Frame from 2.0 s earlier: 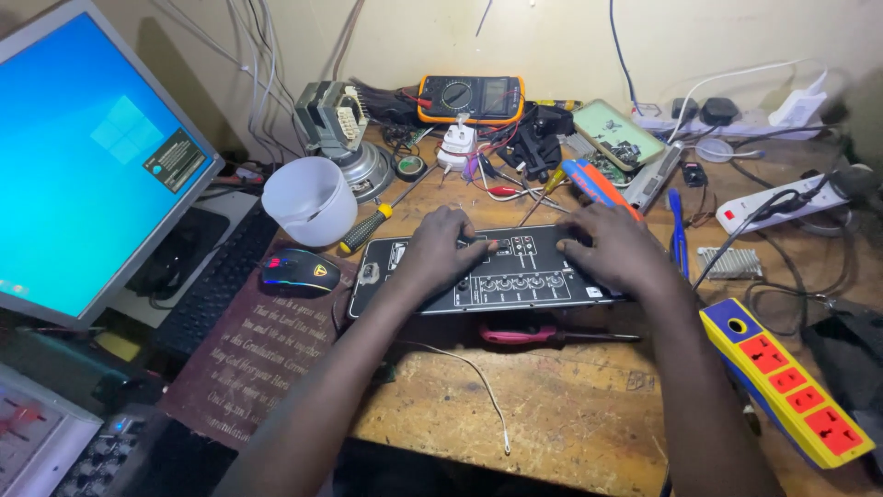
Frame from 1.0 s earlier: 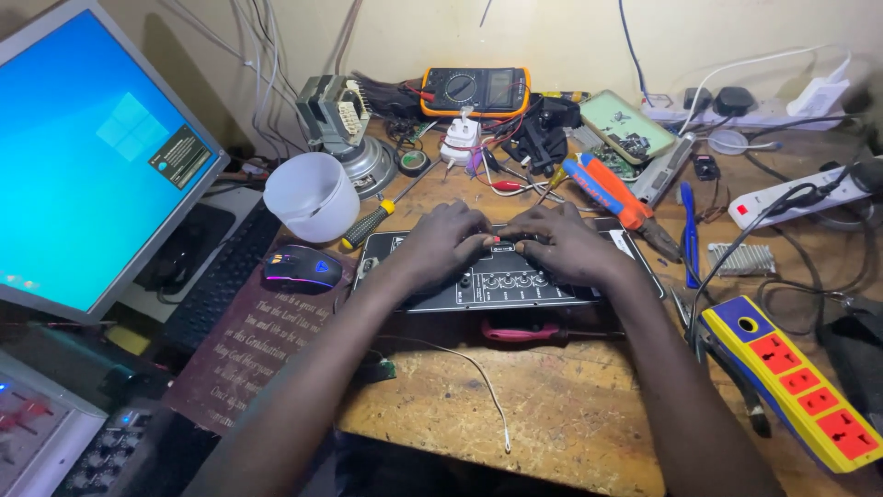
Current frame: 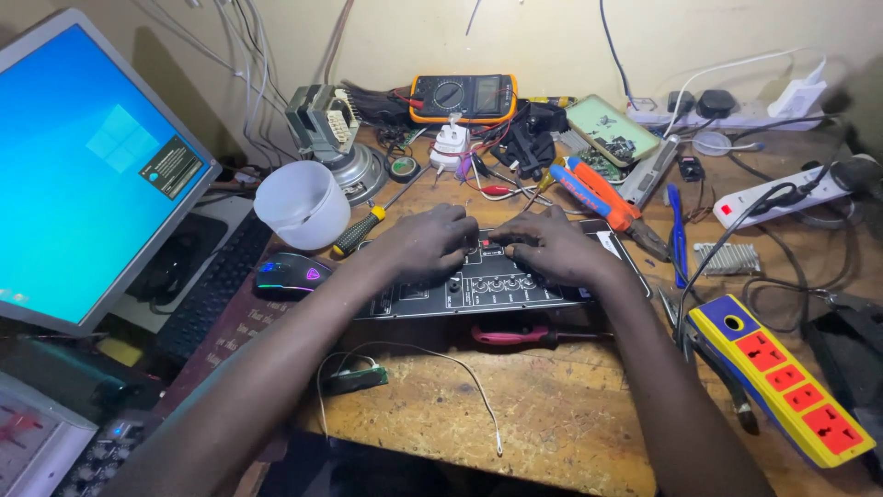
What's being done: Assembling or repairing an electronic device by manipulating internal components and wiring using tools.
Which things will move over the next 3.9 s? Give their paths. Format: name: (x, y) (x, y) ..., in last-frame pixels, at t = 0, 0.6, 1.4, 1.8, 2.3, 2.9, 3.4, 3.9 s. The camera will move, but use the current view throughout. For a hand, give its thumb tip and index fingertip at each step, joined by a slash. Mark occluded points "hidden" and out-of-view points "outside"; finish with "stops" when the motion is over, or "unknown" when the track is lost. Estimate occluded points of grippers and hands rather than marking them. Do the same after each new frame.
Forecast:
left hand: (469, 251)/(469, 240) (477, 247)/(470, 241) (481, 247)/(470, 235) (484, 245)/(465, 239) (449, 207)/(443, 215) (429, 205)/(430, 218) (332, 172)/(340, 180) (342, 183)/(352, 179)

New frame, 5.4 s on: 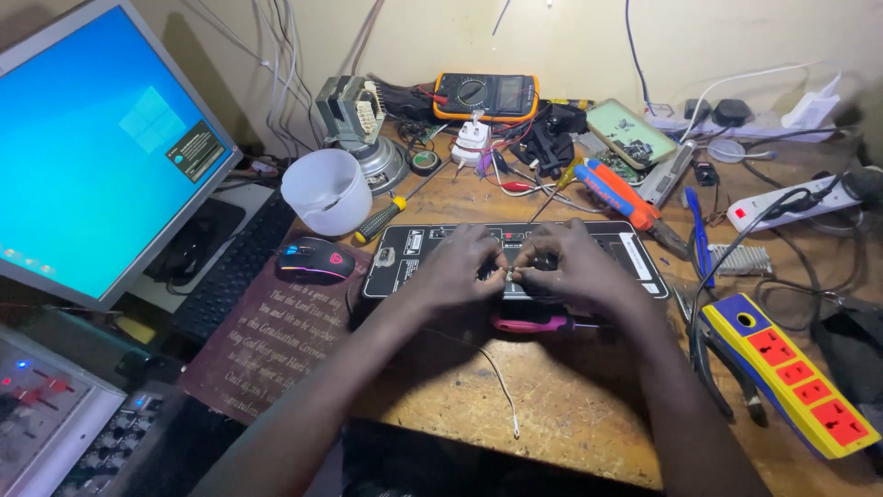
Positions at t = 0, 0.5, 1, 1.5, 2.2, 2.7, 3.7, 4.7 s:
left hand: (507, 277)/(492, 266) (493, 300)/(496, 271) (503, 309)/(493, 270) (501, 310)/(482, 282) (502, 315)/(501, 258) (522, 277)/(513, 265) (529, 280)/(512, 257) (521, 281)/(515, 249)
right hand: (523, 281)/(524, 271) (522, 278)/(524, 274) (513, 280)/(521, 265) (520, 280)/(520, 250) (513, 275)/(510, 249) (555, 260)/(545, 237) (538, 275)/(526, 258) (535, 278)/(539, 239)

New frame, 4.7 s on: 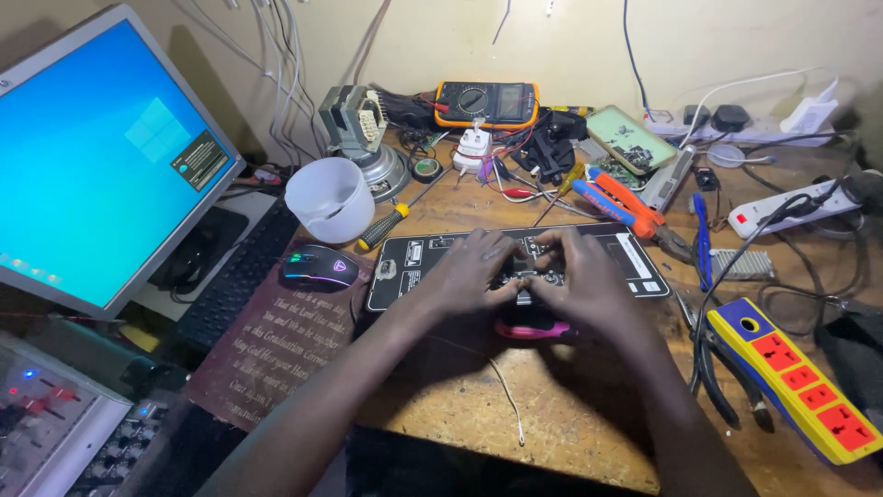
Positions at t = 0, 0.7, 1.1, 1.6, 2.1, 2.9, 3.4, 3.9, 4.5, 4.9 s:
left hand: (525, 288)/(519, 256) (513, 284)/(515, 267) (523, 285)/(514, 267) (523, 288)/(513, 272) (523, 283)/(514, 272) (530, 276)/(513, 259) (528, 279)/(509, 263) (528, 283)/(513, 267) (484, 228)/(475, 232) (323, 181)/(325, 183)
right hand: (539, 285)/(542, 247) (554, 276)/(543, 241) (552, 273)/(540, 247) (542, 280)/(538, 252) (535, 288)/(534, 260) (542, 275)/(537, 246) (534, 282)/(537, 249) (542, 284)/(540, 253) (539, 264)/(550, 230) (355, 166)/(356, 147)

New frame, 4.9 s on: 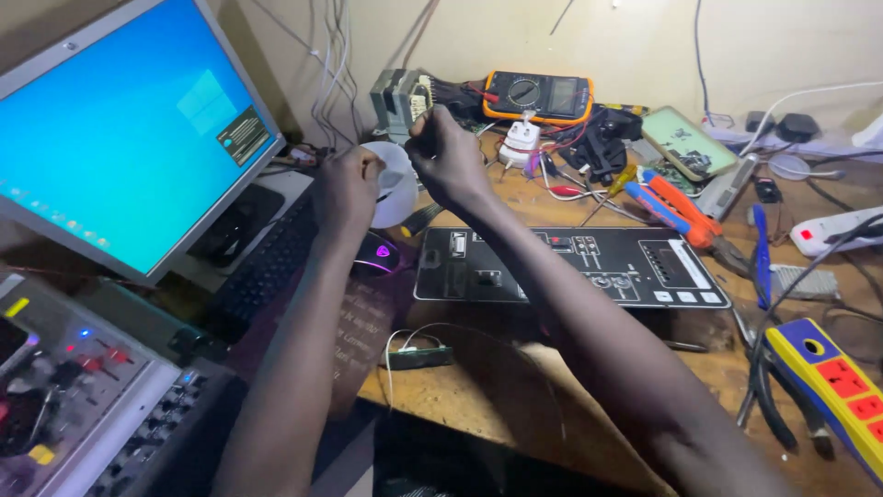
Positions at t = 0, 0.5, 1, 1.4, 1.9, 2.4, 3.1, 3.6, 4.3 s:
orange and blue pliers: (690, 220) (690, 220) (690, 220) (690, 220) (690, 220) (690, 220) (690, 220) (694, 191) (669, 212)
left hand: (376, 164)/(378, 166) (512, 275)/(515, 255) (567, 279)/(548, 267) (566, 283)/(548, 267) (567, 280)/(547, 268) (626, 284)/(619, 273) (621, 288)/(607, 267) (607, 271)/(613, 244) (670, 200)/(675, 174)
right hand: (413, 151)/(416, 132) (537, 166)/(536, 148) (634, 251)/(631, 231) (627, 283)/(618, 270) (614, 291)/(607, 265) (700, 254)/(704, 230) (700, 246)/(706, 235) (676, 191)/(701, 199) (683, 193)/(683, 196)

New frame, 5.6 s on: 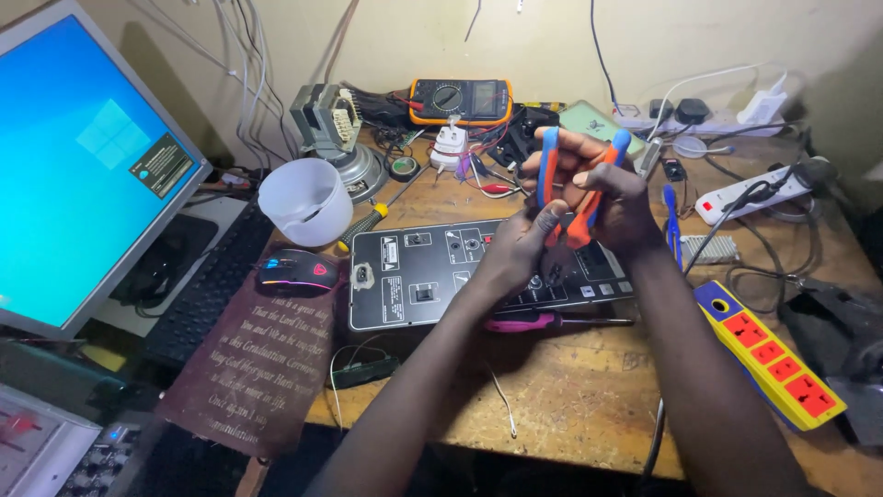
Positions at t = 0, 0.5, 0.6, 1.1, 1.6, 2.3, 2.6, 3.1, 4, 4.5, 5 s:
orange and blue pliers: (571, 210) (576, 200) (561, 194) (567, 189) (566, 200) (567, 199) (565, 202) (570, 206) (578, 212) (583, 194) (649, 132)
left hand: (565, 201)/(563, 234) (567, 201)/(566, 236) (561, 207)/(555, 234) (557, 201)/(551, 230) (565, 206)/(561, 230) (558, 206)/(563, 219) (565, 210)/(571, 216) (567, 216)/(578, 221) (571, 224)/(564, 249) (571, 234)/(557, 243) (561, 285)/(547, 272)
right hand: (580, 185)/(538, 133) (569, 196)/(564, 127) (559, 201)/(555, 130) (570, 171)/(560, 110) (564, 189)/(542, 127) (565, 184)/(555, 126) (563, 193)/(547, 129) (574, 188)/(564, 129) (571, 177)/(575, 147) (599, 160)/(564, 141) (633, 119)/(642, 95)

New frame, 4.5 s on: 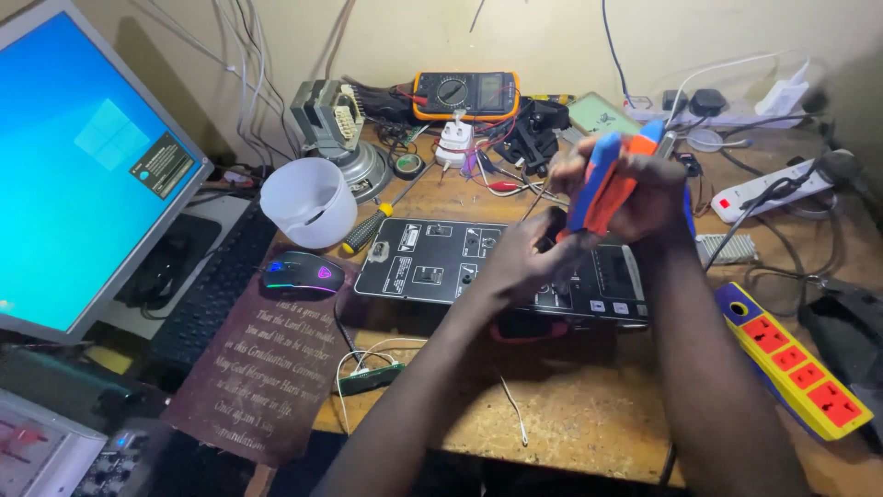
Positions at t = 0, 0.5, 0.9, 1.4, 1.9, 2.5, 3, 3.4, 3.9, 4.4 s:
orange and blue pliers: (599, 193) (666, 126) (575, 184) (577, 199) (565, 185) (582, 189) stops
left hand: (587, 238)/(571, 247) (574, 287)/(558, 273) (566, 288)/(556, 280) (576, 287)/(563, 275) (577, 286)/(559, 276) (576, 284)/(552, 275) (586, 274)/(556, 263) (585, 266)/(556, 260) (582, 272)/(566, 263) (571, 280)/(564, 266)
right hand: (617, 158)/(579, 138) (652, 112)/(661, 86) (553, 195)/(555, 158) (547, 208)/(554, 191) (558, 139)/(563, 122) (608, 231)/(608, 210) (610, 232)/(612, 201) (614, 226)/(615, 197) stops

